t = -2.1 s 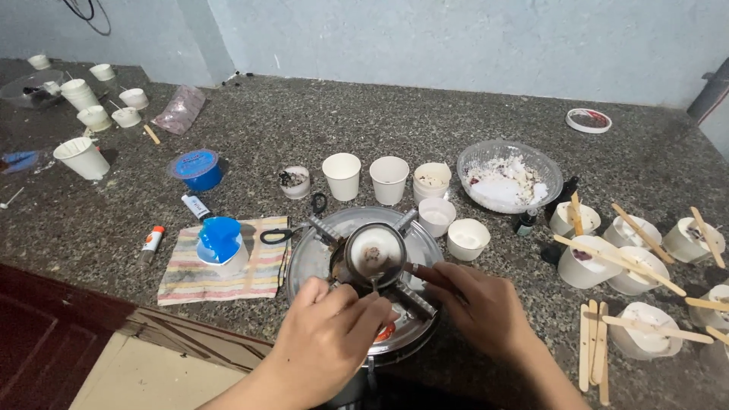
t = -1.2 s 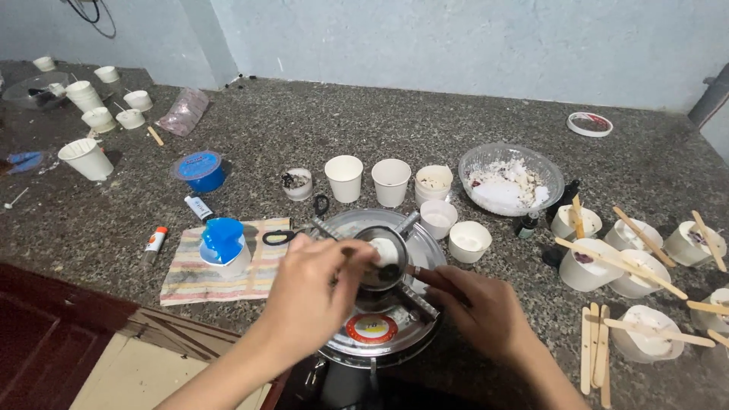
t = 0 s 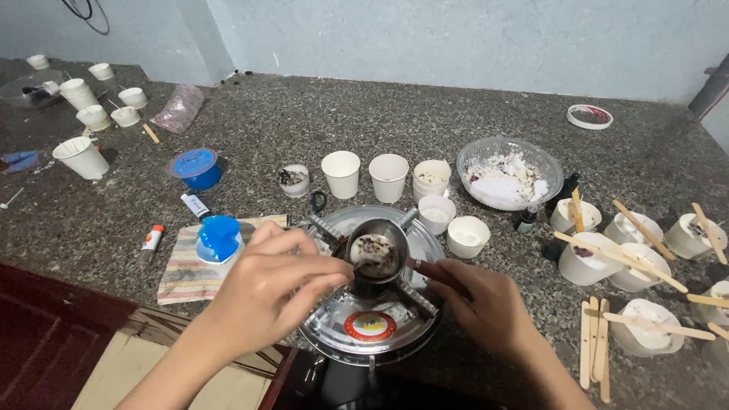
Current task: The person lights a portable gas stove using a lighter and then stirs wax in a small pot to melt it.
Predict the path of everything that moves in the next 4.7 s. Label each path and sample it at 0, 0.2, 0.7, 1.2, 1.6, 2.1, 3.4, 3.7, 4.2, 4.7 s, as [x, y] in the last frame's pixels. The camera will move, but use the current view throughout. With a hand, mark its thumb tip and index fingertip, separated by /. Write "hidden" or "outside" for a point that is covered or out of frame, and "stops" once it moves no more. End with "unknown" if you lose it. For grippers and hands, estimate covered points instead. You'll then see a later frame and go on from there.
small metal spoon: [358, 266] [352, 255] [361, 262] [379, 261] [385, 261] [359, 247] [369, 281] [369, 282] [367, 279] [375, 268]
left hand: [337, 279]/[348, 276] [333, 267]/[346, 262] [343, 265]/[348, 268] [374, 249]/[377, 268] [377, 268]/[373, 266] [351, 247]/[359, 239] [353, 283]/[362, 284] [349, 283]/[363, 285] [344, 276]/[363, 282] [353, 266]/[372, 262]

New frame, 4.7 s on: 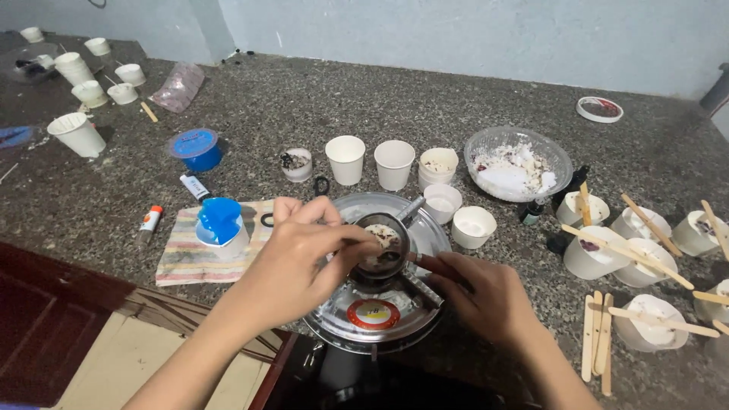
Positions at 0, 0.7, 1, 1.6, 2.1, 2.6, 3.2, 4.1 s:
small metal spoon: [382, 254] [378, 254] [363, 243] [376, 271] [368, 273] [358, 267] [362, 286] [361, 279]
left hand: [359, 251]/[378, 248] [370, 259]/[367, 255] [349, 240]/[358, 241] [356, 270]/[366, 276] [359, 282]/[366, 292] [337, 296]/[347, 295] [348, 320]/[358, 324] [347, 309]/[356, 310]

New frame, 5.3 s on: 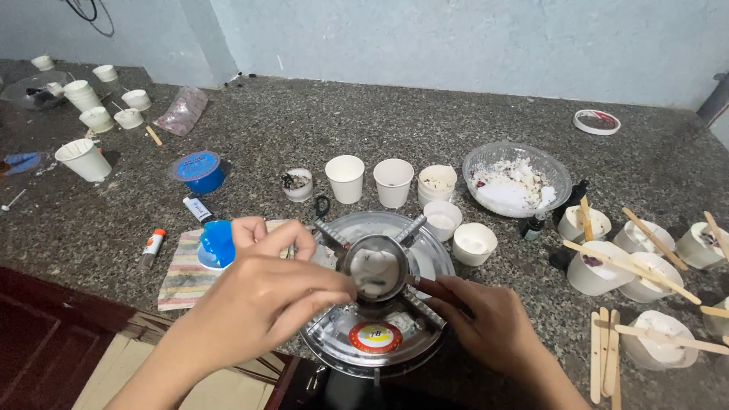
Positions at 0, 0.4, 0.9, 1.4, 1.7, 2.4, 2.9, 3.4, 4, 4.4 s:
small metal spoon: [361, 289] [374, 297] [357, 289] [376, 294] [361, 289] [360, 252] [334, 234] [362, 274] [358, 279] [377, 290]
left hand: [341, 298]/[351, 294] [358, 304]/[361, 312] [352, 315]/[352, 321] [363, 318]/[374, 315] [341, 313]/[348, 319] [352, 253]/[361, 251] [337, 233]/[349, 244] [360, 266]/[372, 266] [352, 295]/[352, 295] [368, 293]/[373, 296]

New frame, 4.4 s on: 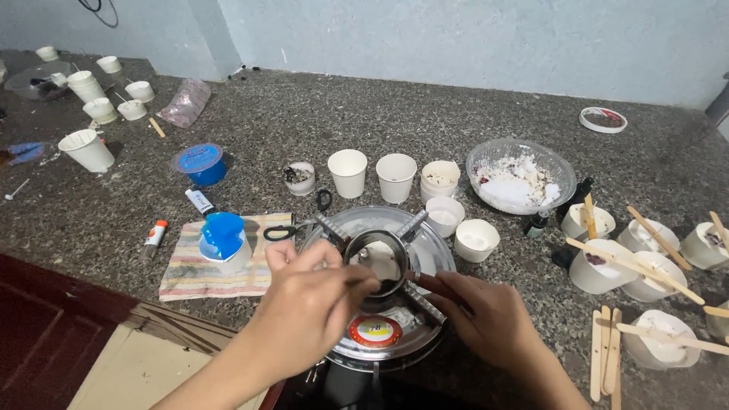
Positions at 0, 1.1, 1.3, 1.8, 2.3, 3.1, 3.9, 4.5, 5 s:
small metal spoon: [377, 284] [369, 275] [361, 277] [368, 275] [360, 268] [369, 280] [371, 280] [375, 257] [371, 260]
left hand: [368, 286]/[373, 290] [353, 276]/[364, 279] [354, 275]/[366, 278] [352, 283]/[356, 284] [352, 277]/[358, 277] [353, 278]/[363, 281] [358, 284]/[360, 285] [358, 257]/[370, 260] [349, 260]/[362, 263]

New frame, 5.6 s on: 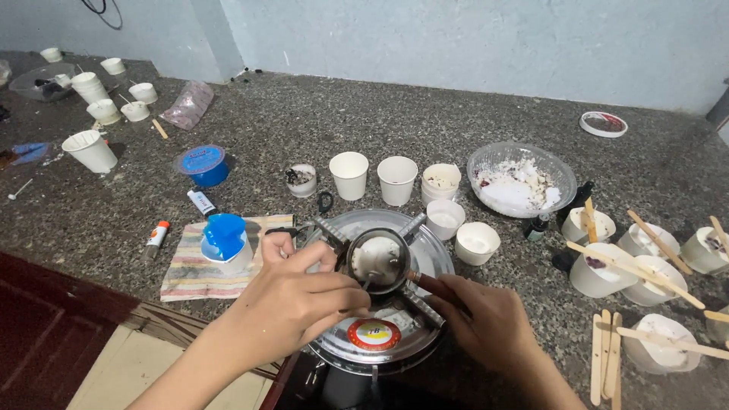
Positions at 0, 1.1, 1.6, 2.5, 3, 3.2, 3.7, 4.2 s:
small metal spoon: [367, 284] [327, 216] [327, 232] [328, 246] [359, 255] [364, 270] [359, 267] [375, 279]
left hand: [356, 300]/[364, 305] [326, 193]/[330, 226] [326, 220]/[334, 242] [328, 244]/[339, 253] [336, 254]/[352, 265] [347, 265]/[354, 273] [346, 274]/[352, 274] [368, 277]/[373, 285]
right hand: [431, 302]/[427, 279] [429, 285]/[418, 273] [432, 283]/[422, 265] stops

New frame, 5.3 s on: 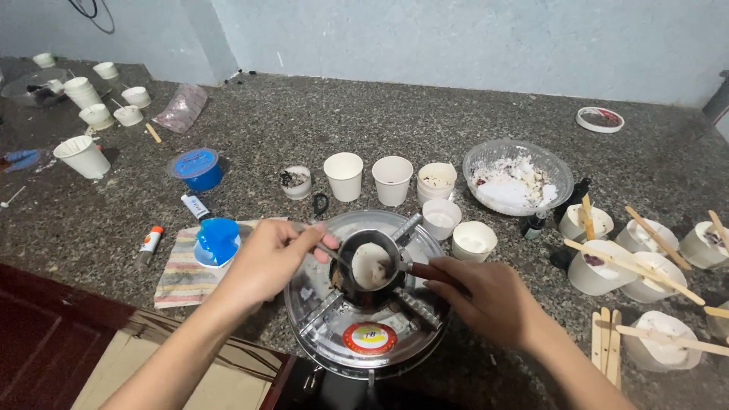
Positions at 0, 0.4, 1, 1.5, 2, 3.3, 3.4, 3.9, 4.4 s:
small metal spoon: [333, 255] [329, 255] [350, 251] [325, 249] [358, 279] [348, 273] [354, 280] [357, 281] [364, 261]
left hand: [323, 226]/[332, 258] [313, 248]/[320, 254] [346, 252]/[347, 256] [310, 226]/[324, 247] [345, 275]/[352, 286] [335, 271]/[341, 273] [345, 282]/[349, 283] [350, 283]/[352, 286] [357, 258]/[362, 262]

